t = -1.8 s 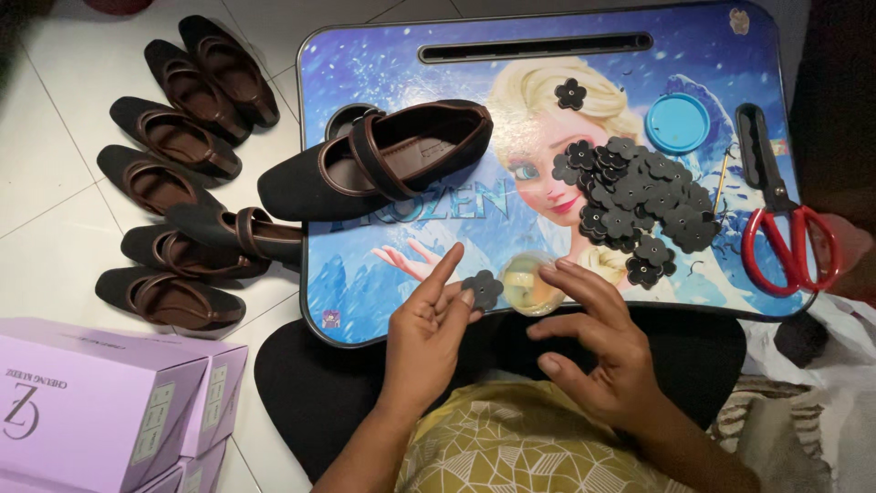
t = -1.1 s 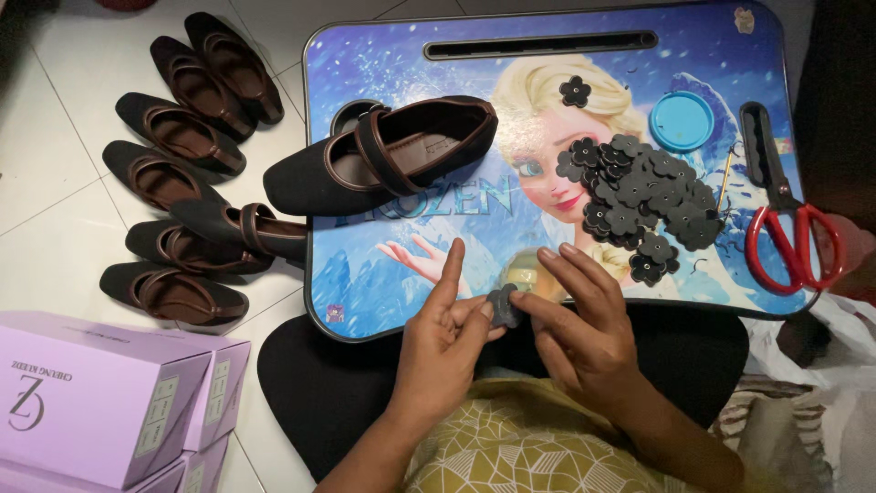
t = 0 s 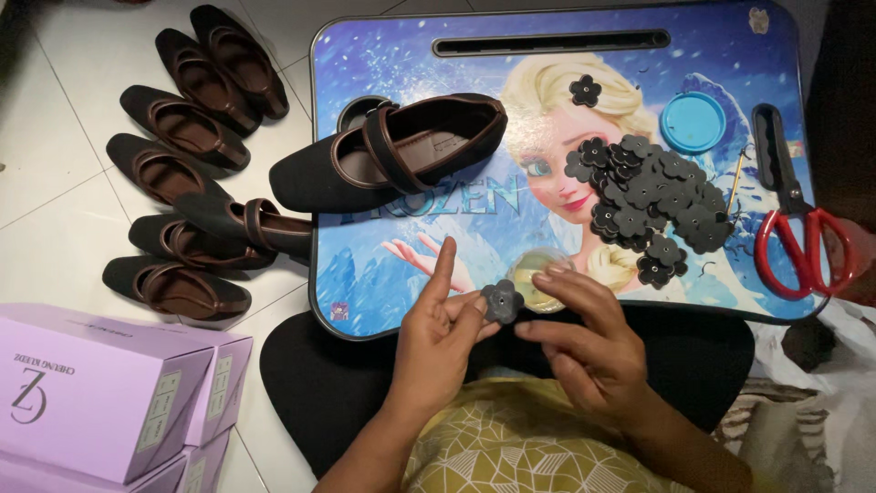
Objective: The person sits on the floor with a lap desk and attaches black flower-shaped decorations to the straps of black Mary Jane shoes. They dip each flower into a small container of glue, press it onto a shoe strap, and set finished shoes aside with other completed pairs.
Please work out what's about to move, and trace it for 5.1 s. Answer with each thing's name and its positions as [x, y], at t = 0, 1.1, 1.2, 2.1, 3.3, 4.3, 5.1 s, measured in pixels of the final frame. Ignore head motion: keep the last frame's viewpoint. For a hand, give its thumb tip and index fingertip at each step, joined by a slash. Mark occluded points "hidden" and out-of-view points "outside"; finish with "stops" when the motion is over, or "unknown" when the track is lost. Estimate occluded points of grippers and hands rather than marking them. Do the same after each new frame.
black Mary Jane shoe with brown trim: [389, 153] [415, 172] [416, 194] [412, 226] [423, 237] [425, 241] [408, 208]
black flower decoration: [501, 301] [514, 254] [494, 241] [439, 242] [449, 263] hidden [437, 239]
left hand: [481, 305]/[448, 245] [446, 223]/[403, 193] [450, 241]/[406, 202] [463, 273]/[434, 236] [457, 266]/[434, 262] [455, 281]/[437, 275] [433, 306]/[444, 300]
right hand: [549, 336]/[527, 318] [542, 261]/[543, 202] [522, 249]/[520, 190] [468, 234]/[442, 170] [563, 217]/[600, 118] [713, 199]/[816, 149] [646, 235]/[708, 180]

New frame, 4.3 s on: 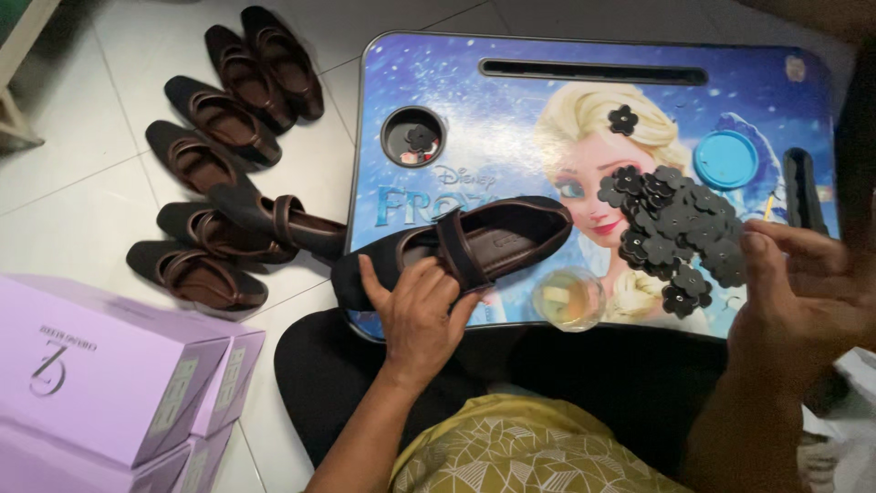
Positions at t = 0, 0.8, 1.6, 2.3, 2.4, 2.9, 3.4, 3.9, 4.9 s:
black Mary Jane shoe with brown trim: [454, 252] [445, 218] stops
black flower decoration: hidden [691, 289] [702, 285] [489, 309] [491, 311] [493, 305] [528, 322] [535, 332] [529, 340]
left hand: [478, 295]/[461, 287] [455, 317]/[467, 312] [541, 334]/[547, 317] [475, 312]/[472, 284] [477, 311]/[473, 282] [486, 313]/[480, 283] [510, 327]/[513, 295] [515, 333]/[515, 287] [503, 333]/[500, 279]
right hand: [745, 237]/[854, 197] [671, 266]/[739, 218] [682, 264]/[759, 217] [544, 343]/[562, 300] [539, 346]/[560, 299] [553, 361]/[586, 334] [604, 374]/[596, 341] [566, 362]/[550, 337] [564, 349]/[567, 326]

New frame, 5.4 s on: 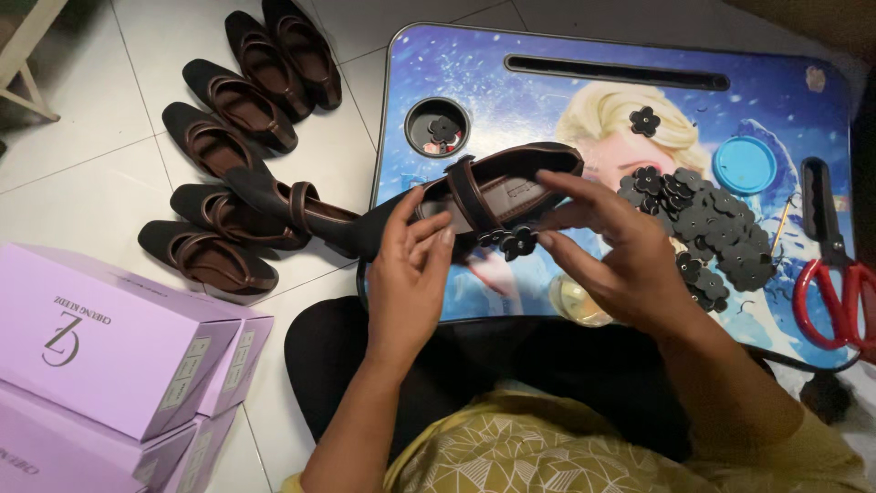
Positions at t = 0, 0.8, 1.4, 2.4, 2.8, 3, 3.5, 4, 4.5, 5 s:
black flower decoration: [490, 238] [496, 235] [495, 234] [472, 243] [479, 243] [493, 241] stops
black flower decoration: [517, 242] [488, 204] [482, 202] [456, 217] [460, 221] [479, 218] stops
black flower decoration: hidden hidden hidden [648, 257] [648, 257] [647, 252] [655, 259] [586, 241] [495, 297] [509, 297]
left hand: [449, 232]/[421, 189] [480, 215]/[434, 149] [478, 206]/[435, 142] [454, 215]/[431, 168] [445, 229]/[388, 169] [482, 255]/[451, 204] [638, 272]/[642, 244] [561, 239]/[572, 221] [490, 297]/[484, 276] [499, 299]/[492, 263]
right hand: [544, 247]/[546, 181] [502, 207]/[493, 138] [497, 204]/[493, 138] [666, 296]/[741, 233] [646, 279]/[719, 219] [634, 267]/[695, 210] [665, 272]/[733, 226] [628, 295]/[666, 250] [549, 345]/[573, 304] [569, 381]/[591, 346]

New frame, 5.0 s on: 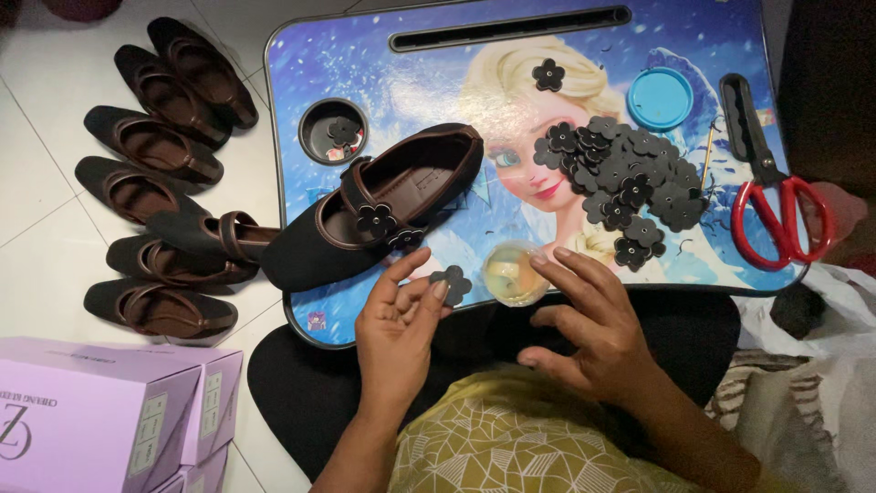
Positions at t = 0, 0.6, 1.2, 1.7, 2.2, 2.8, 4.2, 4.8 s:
black Mary Jane shoe with brown trim: [374, 208] [374, 208] [374, 208] [374, 208] [374, 208] [396, 199] [396, 218] [394, 217]
black flower decoration: [376, 219] [376, 219] [376, 219] [376, 219] [376, 219] [373, 163] [419, 241] [415, 232]
black flower decoration: [450, 285] [496, 304] [491, 304] [482, 298] [488, 309] [474, 264] [417, 204] [414, 198]
left hand: [441, 290]/[428, 254] [475, 311]/[457, 253] [470, 309]/[447, 249] [459, 302]/[432, 243] [426, 281]/[414, 241] [376, 175]/[341, 147] [425, 251]/[378, 202] [420, 240]/[382, 211]
right hand: [521, 358]/[538, 317] [524, 327]/[502, 306] [522, 326]/[497, 305] [528, 327]/[507, 303] [514, 307]/[519, 272] [505, 264]/[509, 194] [453, 242]/[459, 184] [441, 246]/[465, 156]

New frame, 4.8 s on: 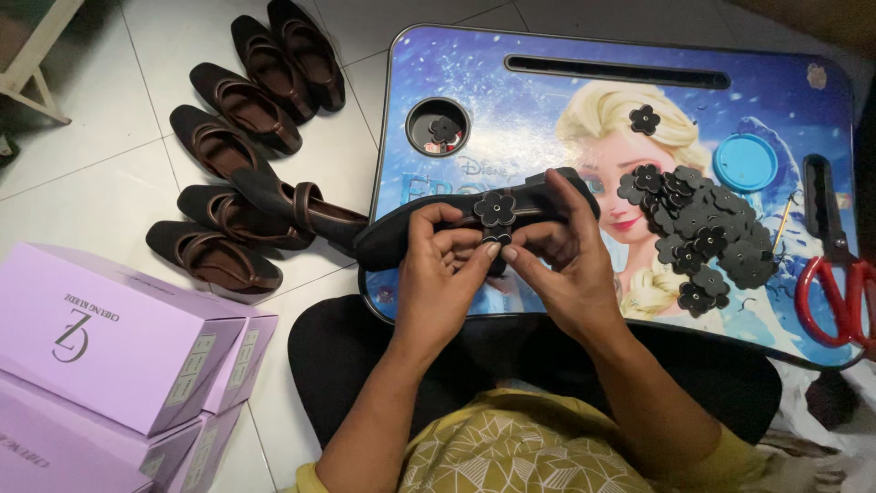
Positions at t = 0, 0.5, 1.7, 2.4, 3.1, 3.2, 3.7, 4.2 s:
black Mary Jane shoe with brown trim: [476, 222] [476, 218] [484, 197] [478, 187] stops
black flower decoration: [498, 238] [500, 242] [489, 208] [487, 191] [481, 195] [481, 192] [488, 193] [489, 195]
black flower decoration: [495, 208] [497, 203] [502, 161] [489, 151] stops
left hand: [491, 249]/[460, 215] [493, 243]/[462, 195] [492, 153]/[463, 117] [494, 191]/[468, 120] [484, 160]/[458, 110] [469, 147]/[455, 109] [490, 175]/[458, 116] [491, 176]/[458, 122]
right hand: [508, 259]/[549, 181] [494, 275]/[543, 177] [541, 243]/[626, 140] [507, 233]/[548, 100] [512, 186]/[535, 53] [502, 163]/[501, 34] [513, 169]/[498, 82] [542, 199]/[509, 161]

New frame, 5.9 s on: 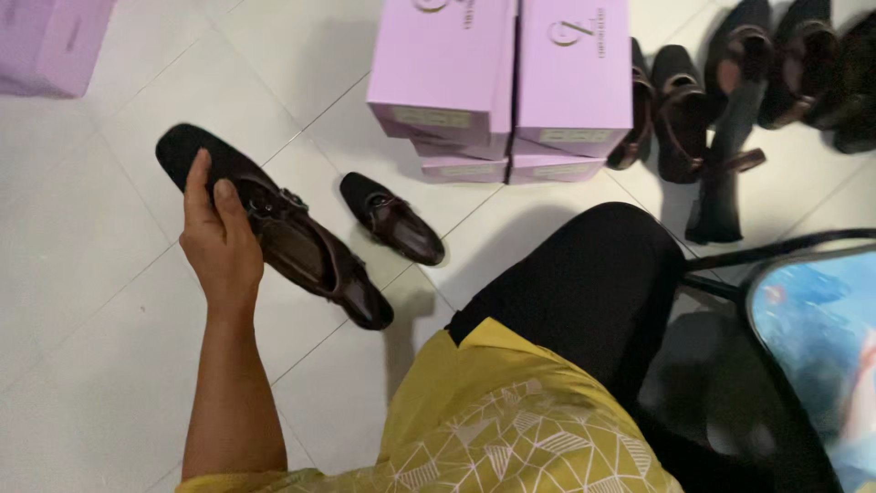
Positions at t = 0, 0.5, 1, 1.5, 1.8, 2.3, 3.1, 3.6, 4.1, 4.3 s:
black Mary Jane shoe with brown trim: [274, 226] [294, 332] [317, 298] hidden hidden hidden hidden hidden hidden hidden
black Mary Jane shoe with brown trim: [725, 164] [725, 164] [725, 164] [728, 174] [756, 108] [785, 294] outside stops
black flower decoration: hidden hidden hidden hidden hidden outside outside [756, 473] [766, 445] [770, 448]
left hand: [229, 183]/[205, 156] [277, 298]/[252, 290] [605, 213]/[617, 195] [747, 202]/[708, 144] [728, 126]/[723, 116] [798, 241]/[813, 254] [762, 479]/[789, 462] [748, 458]/[766, 460] [758, 438]/[791, 413] [763, 440]/[795, 416]

